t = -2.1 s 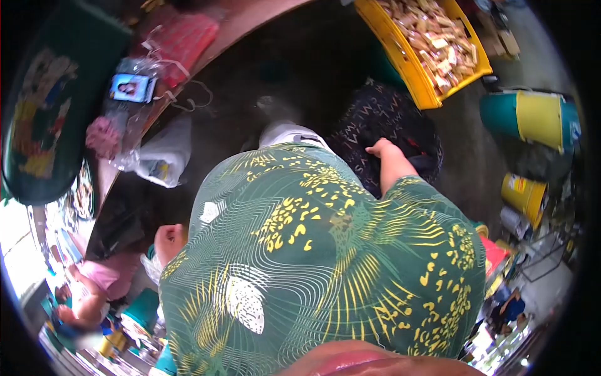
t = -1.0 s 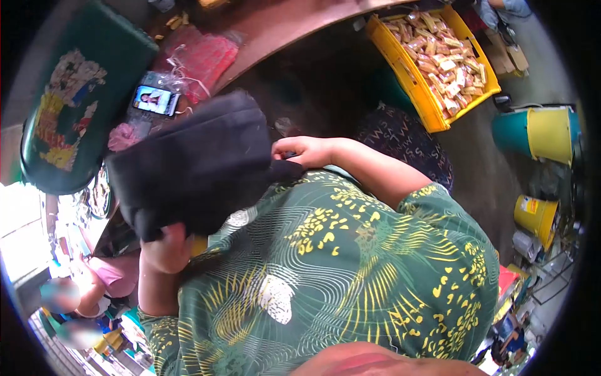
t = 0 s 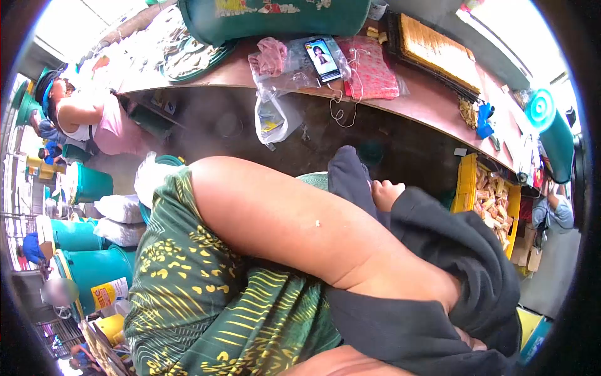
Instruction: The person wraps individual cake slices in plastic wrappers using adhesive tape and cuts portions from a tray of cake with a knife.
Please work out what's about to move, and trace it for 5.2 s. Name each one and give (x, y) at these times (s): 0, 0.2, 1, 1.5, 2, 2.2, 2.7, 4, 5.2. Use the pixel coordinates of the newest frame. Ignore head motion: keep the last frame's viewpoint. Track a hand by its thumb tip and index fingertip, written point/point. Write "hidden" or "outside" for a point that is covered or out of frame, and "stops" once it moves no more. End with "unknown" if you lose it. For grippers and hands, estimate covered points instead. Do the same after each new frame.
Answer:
black garment: (441, 273) (456, 250) (448, 146) (467, 99) (472, 90) (485, 89) (492, 109) (495, 120) (463, 243)
left hand: (415, 292)/(437, 279) (407, 301)/(430, 288) (256, 188)/(246, 180) (429, 85)/(427, 75) (497, 38)/(491, 41) (530, 65)/(528, 73) (531, 91)/(546, 104) (519, 119)/(516, 140) (432, 218)/(439, 221)
right hand: (361, 187)/(362, 178) (362, 185)/(364, 180) (465, 124)/(461, 111) (513, 98)/(519, 86) (532, 105)/(534, 96) (503, 101)/(508, 85) (488, 139)/(490, 131) (512, 209)/(503, 198) (424, 258)/(421, 264)

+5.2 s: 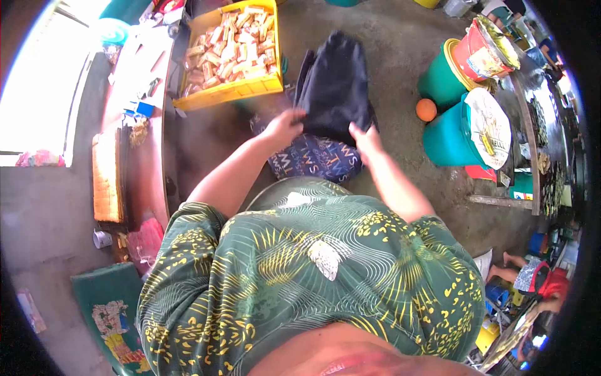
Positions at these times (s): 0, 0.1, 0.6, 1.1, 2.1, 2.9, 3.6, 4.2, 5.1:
black garment: (333, 89) (326, 124) (315, 110) (315, 110) hidden hidden hidden hidden hidden
left hand: (300, 128)/(302, 113) (284, 177)/(284, 167) (205, 241)/(196, 232) (178, 254)/(167, 246) (170, 245)/(165, 235) (160, 242)/(165, 241) (162, 230)/(168, 243) (147, 233)/(161, 250) (141, 235)/(141, 246)
right hand: (349, 123)/(354, 119) (343, 174)/(354, 164) (321, 159)/(321, 149) (293, 144)/(288, 138) (257, 162)/(254, 157) (195, 135)/(191, 133) (270, 111)/(252, 106) (271, 83)/(273, 81) (250, 105)/(251, 102)

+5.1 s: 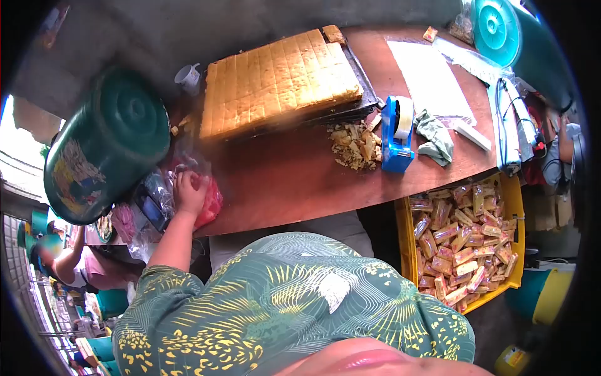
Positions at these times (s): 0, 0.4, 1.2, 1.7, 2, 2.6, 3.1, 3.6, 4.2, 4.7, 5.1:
yellow cake slice: (208, 120) (208, 120) (208, 120) (208, 120) (208, 120) (205, 123) (194, 119) stops
yellow cake slice: hidden hidden hidden (323, 79) (323, 79) (345, 73) (344, 72) (353, 72) (357, 73) (361, 74) (364, 74)
left hand: (206, 178)/(196, 179) (210, 181)/(198, 178) (204, 182)/(201, 185) (206, 184)/(199, 186) (201, 143)/(182, 126) (205, 142)/(187, 115) (194, 138)/(176, 113) (216, 137)/(197, 106) (229, 133)/(208, 97) (243, 134)/(221, 91) (245, 128)/(225, 89)
right hand: (369, 246)/(373, 243) (369, 263)/(374, 258) (260, 128)/(255, 99) (333, 87)/(341, 60) (352, 101)/(351, 64) (367, 94)/(360, 62) (368, 89)/(358, 60) (360, 95)/(349, 65) (332, 104)/(326, 70) (342, 98)/(329, 65) (310, 110)/(293, 74)

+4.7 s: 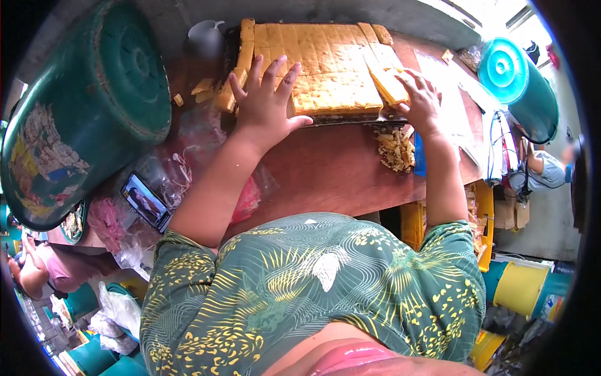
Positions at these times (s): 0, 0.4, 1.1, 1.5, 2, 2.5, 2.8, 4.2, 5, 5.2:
cake slice with dark spot: hidden (342, 93) (355, 90) (353, 92) (346, 113) (346, 113) (346, 113) (359, 114) (346, 113) (365, 154)
left hand: (307, 122)/(299, 67) (302, 114)/(295, 64) (308, 110)/(310, 61) (341, 113)/(341, 65) (298, 116)/(310, 85) (361, 171)/(379, 168) outside unknown
right hand: (400, 107)/(398, 75) (373, 111)/(370, 73) (370, 106)/(373, 68) (348, 110)/(348, 69) (319, 158)/(327, 115) (355, 234)/(371, 203) (370, 198)/(369, 189) (336, 130)/(340, 107) (352, 117)/(364, 93) (384, 154)/(369, 133)

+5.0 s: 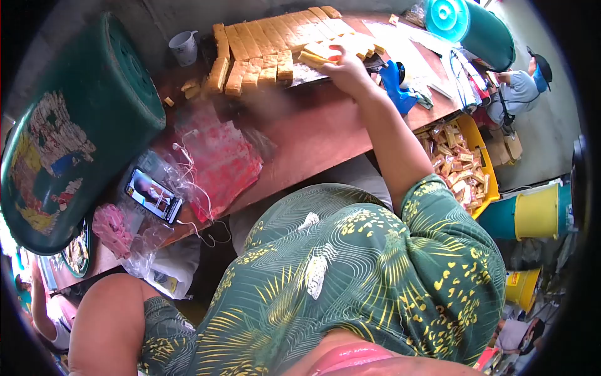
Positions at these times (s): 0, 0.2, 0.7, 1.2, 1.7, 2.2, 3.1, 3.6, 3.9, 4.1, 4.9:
smartphone: (153, 195) (153, 195) (153, 195) (153, 195) (143, 185) (129, 203) (133, 192) stops
white wired earphones: (188, 167) (188, 167) (188, 167) (188, 167) (188, 167) (188, 167) (188, 141) (165, 148) (160, 160) stops
cake slice with dark spot: (316, 61) (340, 83) (348, 99) (343, 102) stops
clear red-printed plastic wrapper: hidden hidden hidden hidden hidden hidden hidden hidden hidden (227, 152) (207, 100)
right hand: (322, 67)/(326, 50) (357, 84)/(339, 76) (364, 105)/(339, 93) (359, 107)/(336, 97) (358, 107)/(335, 98) (356, 107)/(335, 98) (356, 106)/(337, 97) (355, 107)/(336, 97) (356, 107)/(337, 96) (356, 107)/(337, 96) (355, 102)/(338, 95)

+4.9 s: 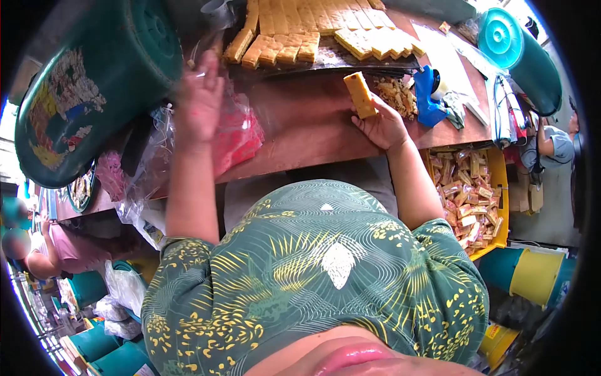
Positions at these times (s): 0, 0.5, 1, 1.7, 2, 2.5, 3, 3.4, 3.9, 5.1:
cake slice with dark spot: (360, 95) (368, 96) (323, 126) (325, 126) (329, 127) (312, 121) (313, 126) (329, 141) (329, 145) (323, 137)
clear red-printed plastic wrapper: (211, 70) (318, 121) (320, 137) (328, 116) (329, 125) (319, 117) (322, 124) (334, 142) (331, 144) (325, 137)
left hand: (200, 80)/(209, 79) (309, 144)/(300, 104) (308, 149)/(296, 106) (321, 105)/(321, 89) (321, 124)/(335, 92) (300, 116)/(300, 91) (303, 123)/(302, 100) (318, 142)/(326, 122) (313, 139)/(311, 121) (291, 136)/(287, 133)
right hand: (375, 100)/(359, 89) (366, 119)/(368, 92) (334, 137)/(322, 113) (349, 140)/(352, 133) (343, 123)/(344, 114) (365, 121)/(363, 108) (364, 122)/(374, 88) (342, 148)/(340, 138) (348, 139)/(350, 131) (355, 134)/(358, 129)

